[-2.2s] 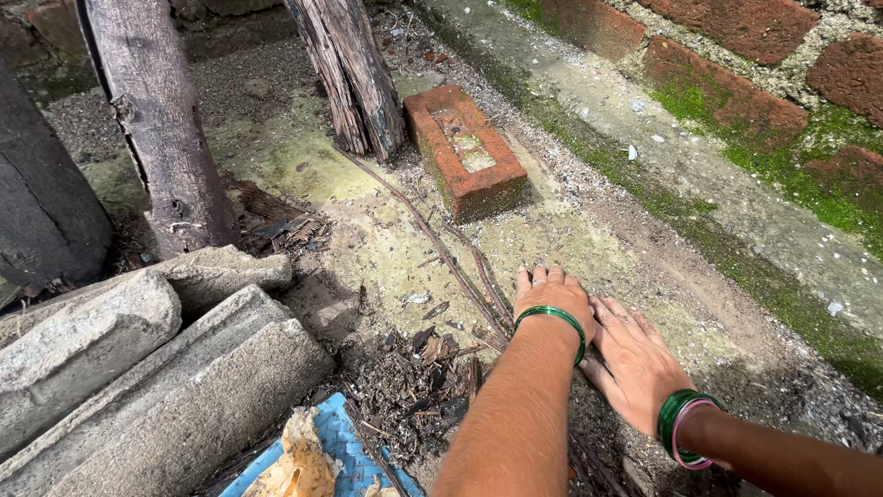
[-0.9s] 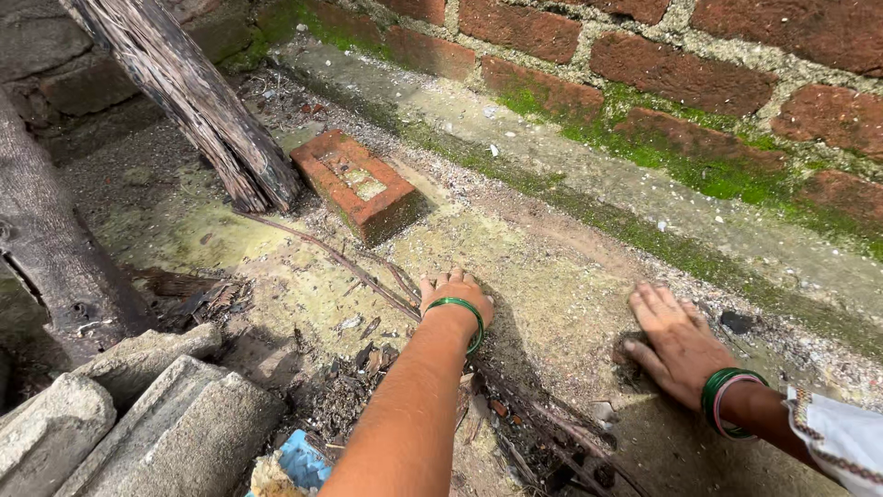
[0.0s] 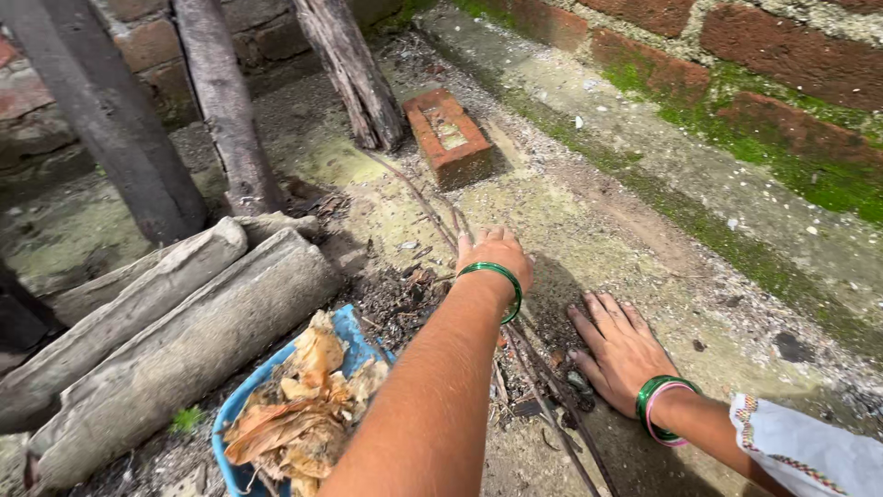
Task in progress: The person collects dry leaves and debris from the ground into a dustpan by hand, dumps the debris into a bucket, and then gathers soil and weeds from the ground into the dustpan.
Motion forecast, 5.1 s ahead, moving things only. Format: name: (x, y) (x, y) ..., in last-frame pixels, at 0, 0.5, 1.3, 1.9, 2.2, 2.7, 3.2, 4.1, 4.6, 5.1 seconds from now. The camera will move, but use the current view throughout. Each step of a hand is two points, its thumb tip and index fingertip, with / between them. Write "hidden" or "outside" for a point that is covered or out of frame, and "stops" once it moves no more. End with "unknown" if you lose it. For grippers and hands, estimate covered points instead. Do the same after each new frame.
long thin brown twigs: (521, 338) (521, 338) (515, 352) (524, 346) (517, 347) (529, 317) stops
left hand: (525, 256)/(513, 230) (480, 296)/(461, 262) (523, 263)/(492, 269) (519, 260)/(509, 275) (500, 286)/(491, 303) (474, 288)/(458, 299) (472, 301)/(456, 302) (561, 335)/(554, 349) (579, 356)/(569, 364) (414, 380)/(403, 349)
right hand: (576, 354)/(574, 305) (610, 387)/(607, 335) (517, 403)/(537, 359) (544, 399)/(554, 358) (549, 425)/(559, 354) (492, 495)/(493, 425) (543, 483)/(559, 431) (571, 413)/(601, 381) (634, 438)/(674, 408) (543, 392)/(578, 360)

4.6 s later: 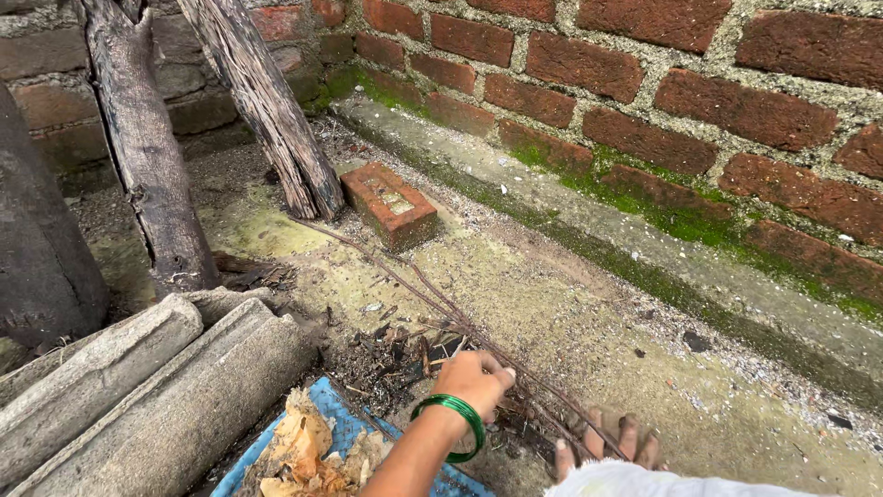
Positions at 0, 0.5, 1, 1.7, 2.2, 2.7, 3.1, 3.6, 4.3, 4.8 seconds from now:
blue plastic dustpan: (345, 456) (345, 456) (345, 456) outside outside outside outside outside outside outside
pile of dark bark scraps and soil: (407, 359) (407, 359) (395, 384) (436, 389) (405, 394) (365, 373) (368, 404) outside (318, 460) (313, 485)
left hand: (511, 373)/(502, 383) (357, 446)/(336, 416) (300, 493)/(260, 438) outside outside outside outside outside outside outside
right hand: (564, 438)/(586, 400) (485, 419)/(507, 378) (450, 451)/(443, 402) (491, 473)/(514, 413) (448, 488)/(442, 424) (376, 429)/(382, 359) (364, 489)/(348, 431) outside/(310, 472) (343, 359)/(366, 310) (306, 448)/(290, 413)

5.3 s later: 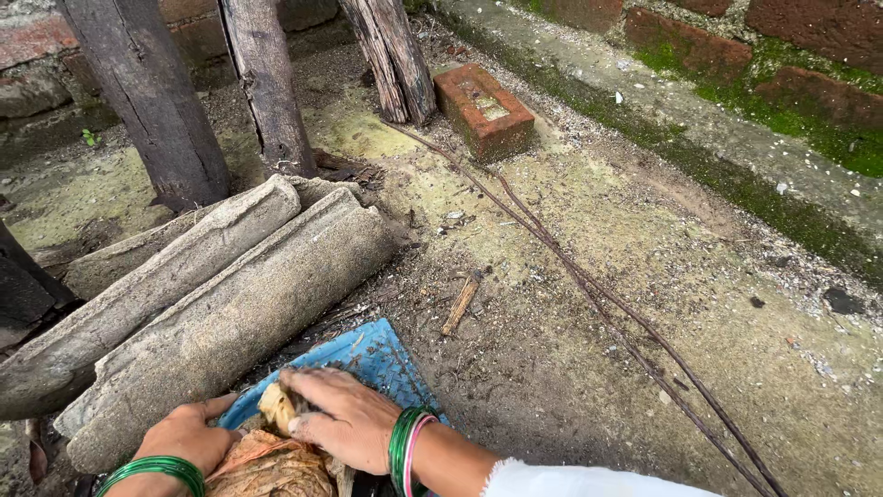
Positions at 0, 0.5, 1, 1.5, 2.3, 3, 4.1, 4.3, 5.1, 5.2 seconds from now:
blue plastic dustpan: (345, 428) (343, 443) (316, 453) (319, 449) (325, 457) (341, 465) (340, 436) (345, 444) (352, 463) (356, 464)
pile of dark bark scraps and soil: (370, 480) (376, 419) (359, 435) (359, 435) (367, 441) (378, 435) (373, 406) (375, 412) (386, 412) (389, 414)
left hand: (230, 435)/(233, 403) (220, 460)/(210, 421) outside/(179, 466) (198, 496)/(184, 459) outside/(192, 470) (224, 457)/(216, 420) (226, 432)/(218, 399) (229, 434)/(220, 401) (237, 413)/(237, 375) (243, 412)/(239, 375)
right hand: (293, 423)/(286, 374) (480, 326)/(508, 279) (394, 314)/(388, 272) (365, 306)/(373, 257) (354, 311)/(379, 260) (457, 335)/(465, 328) (436, 314)/(436, 306) (452, 334)/(457, 328) (482, 312)/(485, 287) (466, 323)/(467, 303)

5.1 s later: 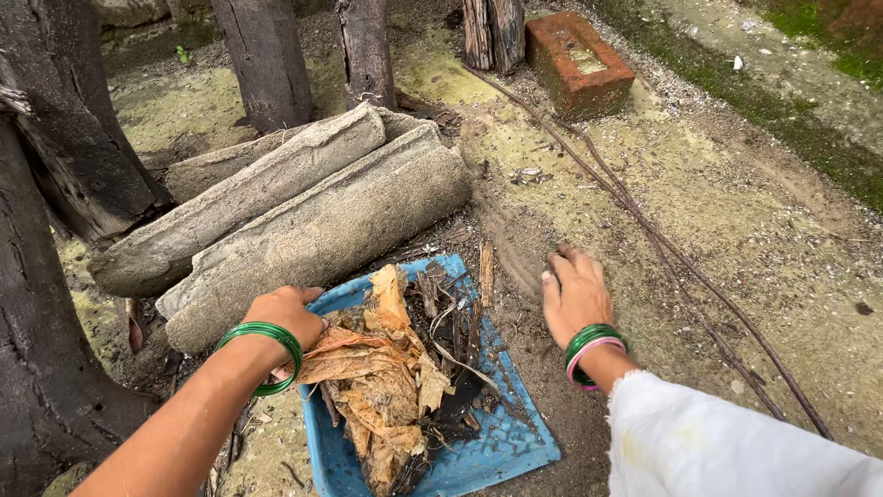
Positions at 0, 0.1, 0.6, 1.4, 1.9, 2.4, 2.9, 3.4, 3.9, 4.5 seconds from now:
blue plastic dustpan: (414, 380) (417, 382) (399, 403) (376, 393) (376, 382) (379, 385) (390, 377) (408, 352) stops
pile of dark bark scraps and soil: (448, 345) (450, 348) (428, 450) (419, 365) (411, 434) (397, 352) (408, 345) (409, 289) stops
left hand: (318, 322)/(320, 292) (322, 322)/(321, 293) (305, 343)/(316, 316) (282, 342)/(284, 311) (285, 344)/(280, 323) (295, 329)/(274, 315) (353, 282)/(319, 271) (512, 218)/(479, 199) (545, 235)/(504, 223) (534, 233)/(496, 224)
right hand: (548, 276)/(554, 254) (531, 284)/(533, 267) (390, 338)/(389, 319) (549, 330)/(594, 286) (355, 340)/(377, 307) (396, 327)/(407, 326) (435, 368)/(417, 274) (686, 267)/(715, 205) (660, 322)/(675, 278) (655, 266)/(663, 235)

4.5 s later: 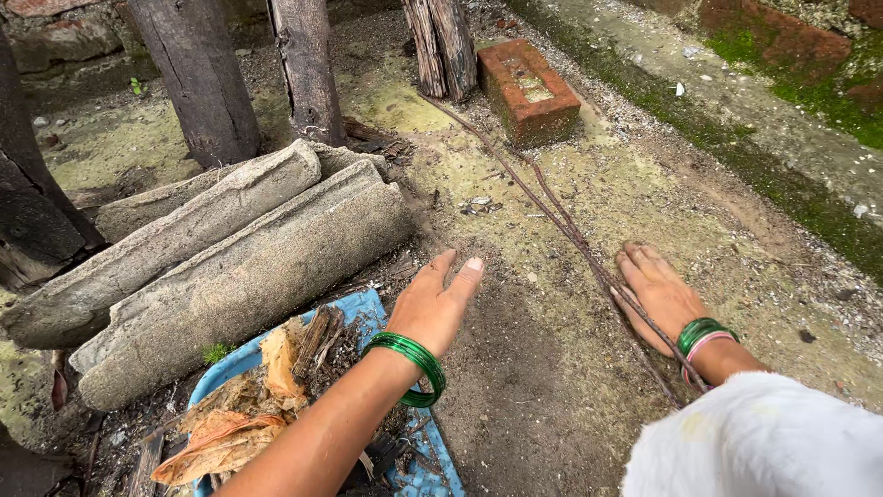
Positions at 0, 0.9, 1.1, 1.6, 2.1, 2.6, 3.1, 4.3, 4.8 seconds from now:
left hand: (476, 263)/(444, 249) (486, 243)/(455, 233) (494, 244)/(458, 227) (503, 237)/(466, 224) (496, 237)/(462, 229) (507, 233)/(471, 225) (507, 242)/(473, 233) (496, 257)/(460, 245) (485, 267)/(451, 256)
right hand: (616, 288)/(624, 255) (632, 309)/(629, 260) (654, 330)/(651, 277) (603, 325)/(640, 272) (619, 304)/(617, 288) (612, 340)/(600, 315) (694, 371)/(723, 315) (702, 362)/(675, 341) (730, 377)/(726, 353)

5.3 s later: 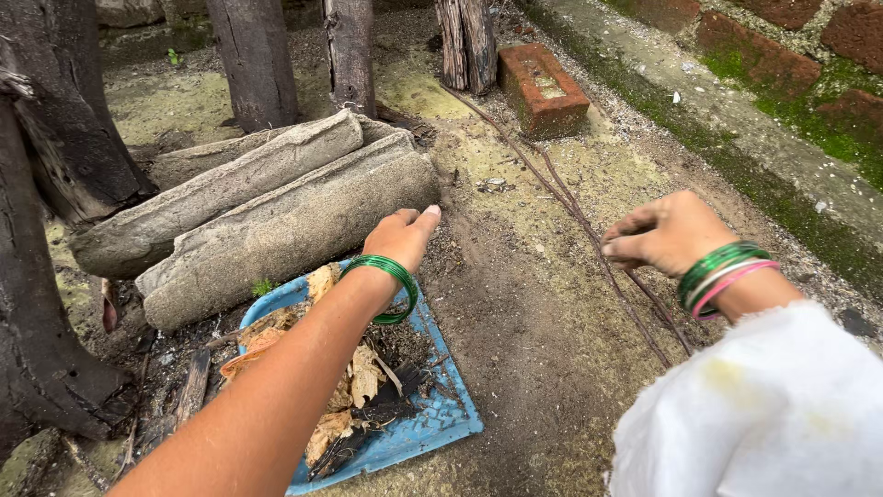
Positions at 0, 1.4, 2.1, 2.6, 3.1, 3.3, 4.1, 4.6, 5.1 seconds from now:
left hand: (434, 211)/(414, 216) (269, 160)/(333, 186) (334, 180)/(399, 205) (319, 204)/(407, 230) (308, 170)/(394, 199) (282, 164)/(334, 192) (271, 142)/(348, 163) (310, 143)/(364, 168) (345, 149)/(393, 177)
right hand: (616, 250)/(613, 244) (345, 236)/(363, 215) (358, 175)/(362, 157) (363, 228)/(369, 199) (353, 239)/(356, 204) (391, 226)/(412, 200) (342, 253)/(343, 209) (380, 246)/(392, 219) (402, 265)/(420, 231)

